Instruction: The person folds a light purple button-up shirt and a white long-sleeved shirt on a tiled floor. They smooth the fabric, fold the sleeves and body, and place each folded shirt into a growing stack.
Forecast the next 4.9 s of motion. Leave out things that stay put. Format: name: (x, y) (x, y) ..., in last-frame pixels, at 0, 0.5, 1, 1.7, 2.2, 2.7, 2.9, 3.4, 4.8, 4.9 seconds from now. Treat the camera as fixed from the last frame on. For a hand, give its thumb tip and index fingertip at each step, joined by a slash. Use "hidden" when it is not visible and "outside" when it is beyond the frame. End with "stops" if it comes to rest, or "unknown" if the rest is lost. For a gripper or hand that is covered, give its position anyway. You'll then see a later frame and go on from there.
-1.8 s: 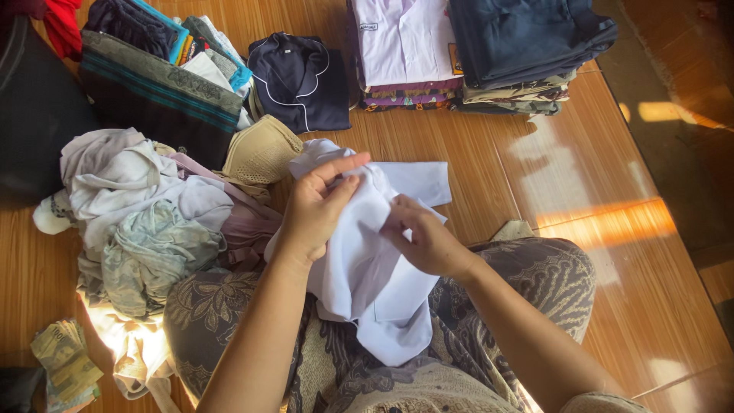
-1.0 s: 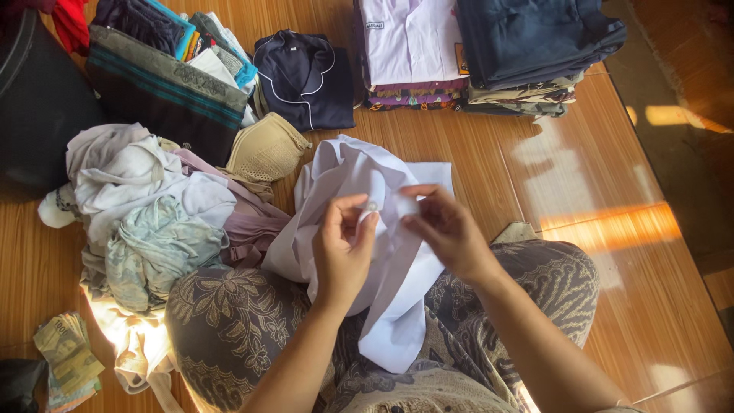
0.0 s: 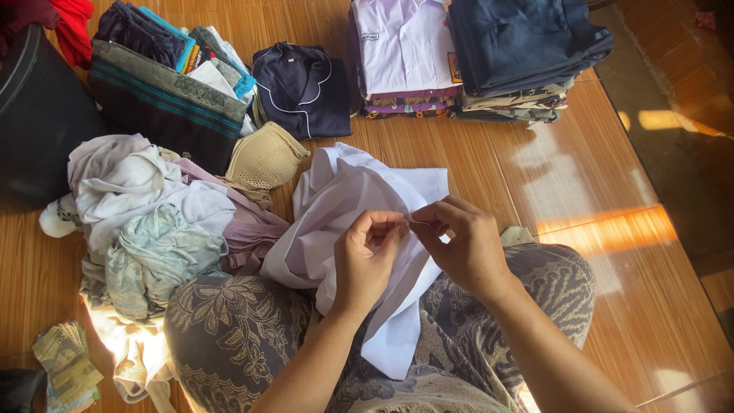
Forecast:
white long-sleeved shirt: (350, 212) (351, 216) (357, 221) (355, 217) (341, 230) (356, 216) (368, 223) (374, 232) (326, 219) (325, 218)
left hand: (403, 228)/(400, 221) (406, 229)/(402, 225) (403, 239)/(406, 234) (392, 228)/(390, 233) (397, 224)/(387, 201) (388, 241)/(373, 226) (357, 213)/(355, 213) (367, 197)/(382, 199) (391, 211)/(388, 209) (386, 210)/(383, 208)
right hand: (417, 224)/(418, 215) (415, 231)/(418, 221) (413, 239)/(418, 235) (399, 250)/(408, 238) (406, 245)/(412, 218) (418, 208)/(411, 189) (419, 193)/(417, 175) (402, 225)/(396, 221) (400, 204)/(421, 191) (398, 205)/(420, 190)

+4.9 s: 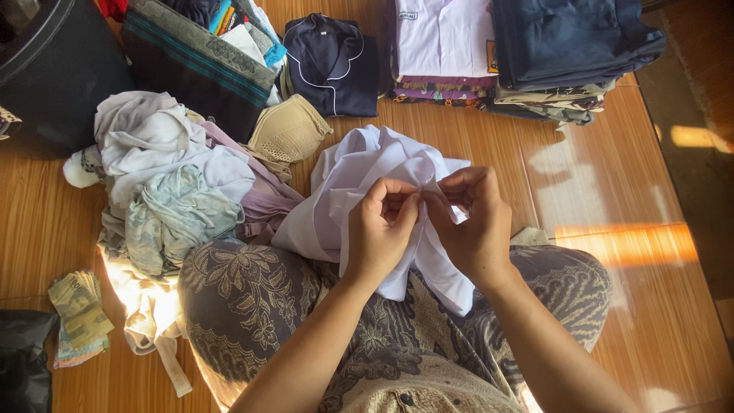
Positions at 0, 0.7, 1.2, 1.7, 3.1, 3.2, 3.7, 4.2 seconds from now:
white long-sleeved shirt: (353, 201) (360, 197) (361, 195) (363, 196) (376, 200) (384, 193) (382, 193) (387, 199)
left hand: (416, 199)/(413, 197) (421, 203)/(421, 203) (417, 203)/(421, 200) (415, 202)/(420, 206) (421, 218)/(418, 208) (406, 210)/(409, 206) (415, 210)/(425, 204) (439, 223)/(432, 215)
right hand: (429, 195)/(454, 182) (437, 207)/(450, 200) (427, 211)/(443, 197) (414, 222)/(431, 207) (442, 195)/(435, 182) (449, 180)/(440, 169) (462, 194)/(448, 187) (455, 210)/(458, 206)

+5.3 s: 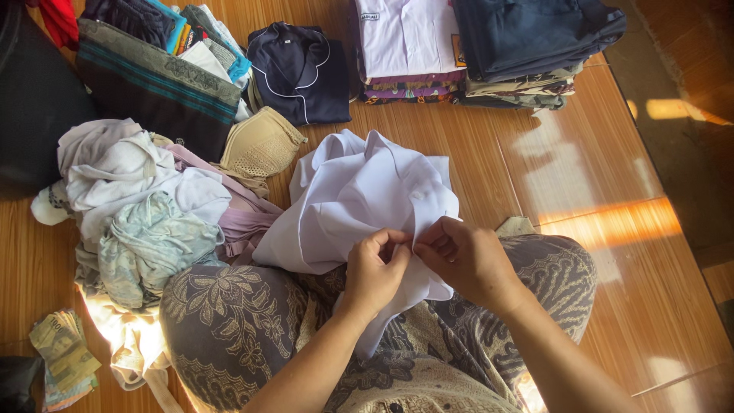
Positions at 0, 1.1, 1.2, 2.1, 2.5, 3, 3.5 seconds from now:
white long-sleeved shirt: (361, 212) (354, 208) (352, 208) (348, 212) (378, 244) (375, 252) (369, 237)
left hand: (406, 246)/(409, 243) (395, 224)/(390, 230) (394, 223)/(391, 227) (404, 222)/(392, 207) (436, 354)/(442, 333) (314, 188)/(304, 180) (331, 226)/(334, 208)
right hand: (420, 250)/(425, 243) (399, 254)/(413, 243) (395, 253)/(410, 240) (417, 238)/(412, 234) (405, 216)/(420, 164) (385, 225)/(388, 223) (342, 144)/(345, 140)

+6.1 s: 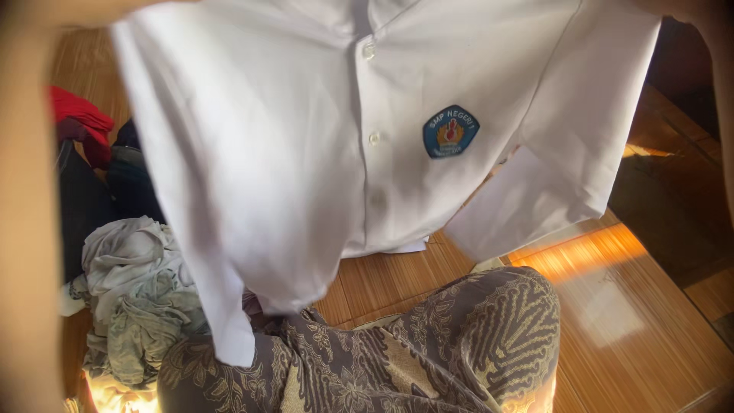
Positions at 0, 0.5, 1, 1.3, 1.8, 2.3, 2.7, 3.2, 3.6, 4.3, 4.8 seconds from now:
white long-sleeved shirt: (378, 138) (554, 105) (387, 207) (380, 221) (374, 229) (381, 223) (379, 220) (371, 221) (366, 231) (366, 210) (365, 207)
left hand: (188, 54)/(194, 46) (235, 64)/(243, 51) (227, 165)/(232, 145) (326, 277)/(324, 258) (348, 369)/(353, 316) (335, 348)/(341, 337) (337, 323)/(335, 312) (282, 336)/(288, 318) (296, 362)/(308, 348) (225, 249)/(237, 243) (230, 245)/(241, 239)

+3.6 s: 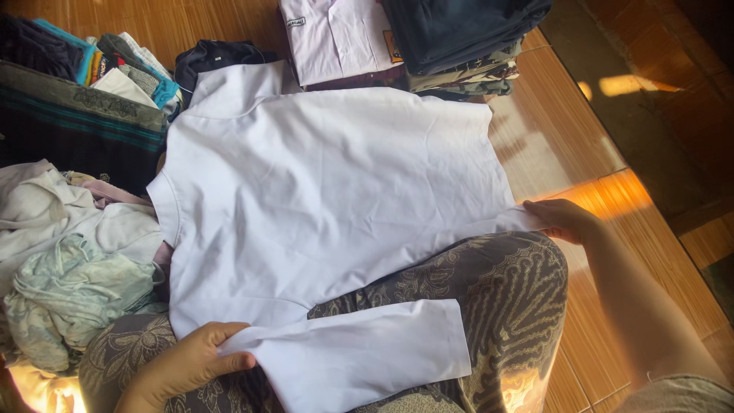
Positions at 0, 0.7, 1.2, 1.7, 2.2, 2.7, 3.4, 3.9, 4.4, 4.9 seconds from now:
white long-sleeved shirt: (333, 201) (332, 176) (330, 172) (330, 179) (340, 200) (323, 173) (342, 205) (339, 135) (335, 94) (348, 186)
left hand: (253, 360)/(270, 339) (151, 233)/(169, 223) (157, 228)/(174, 218) (217, 282)/(211, 268) (197, 282)/(199, 259) (144, 211)/(146, 208) (207, 308)/(197, 290) (119, 165)/(124, 156) (96, 167)/(109, 158) (219, 274)/(211, 252)
right hand: (527, 200)/(518, 211) (525, 195)/(531, 194) (502, 177)/(502, 170) (489, 181)/(491, 178) (534, 194)/(534, 189) (563, 141)/(565, 126) (536, 218)/(530, 212) (604, 101)/(599, 93) (618, 104)/(614, 94) (532, 188)/(530, 182)

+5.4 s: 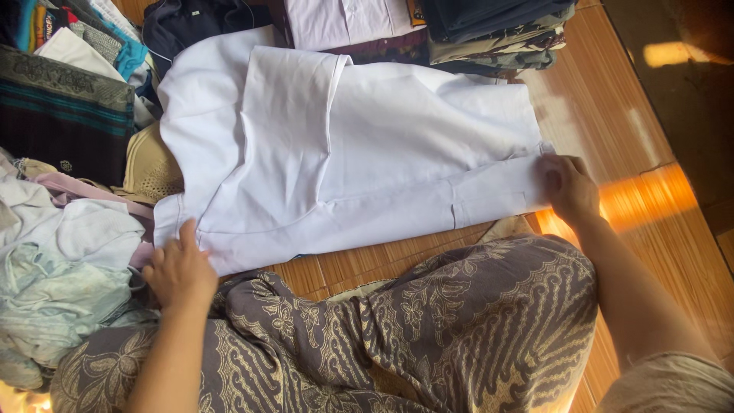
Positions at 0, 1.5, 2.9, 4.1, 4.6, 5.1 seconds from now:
white long-sleeved shirt: (350, 158) (333, 149) (355, 160) (346, 154) (353, 170) (343, 157)
left hand: (209, 248)/(194, 219) (265, 243)/(238, 209) (204, 249)/(196, 240) (319, 216)/(310, 185) (325, 236)/(327, 205) (318, 252)/(320, 209)
right hand: (551, 171)/(549, 155) (272, 176)/(252, 158) (481, 179)/(472, 158) (364, 156)/(370, 136) (320, 157)/(323, 156) (443, 163)/(451, 132)

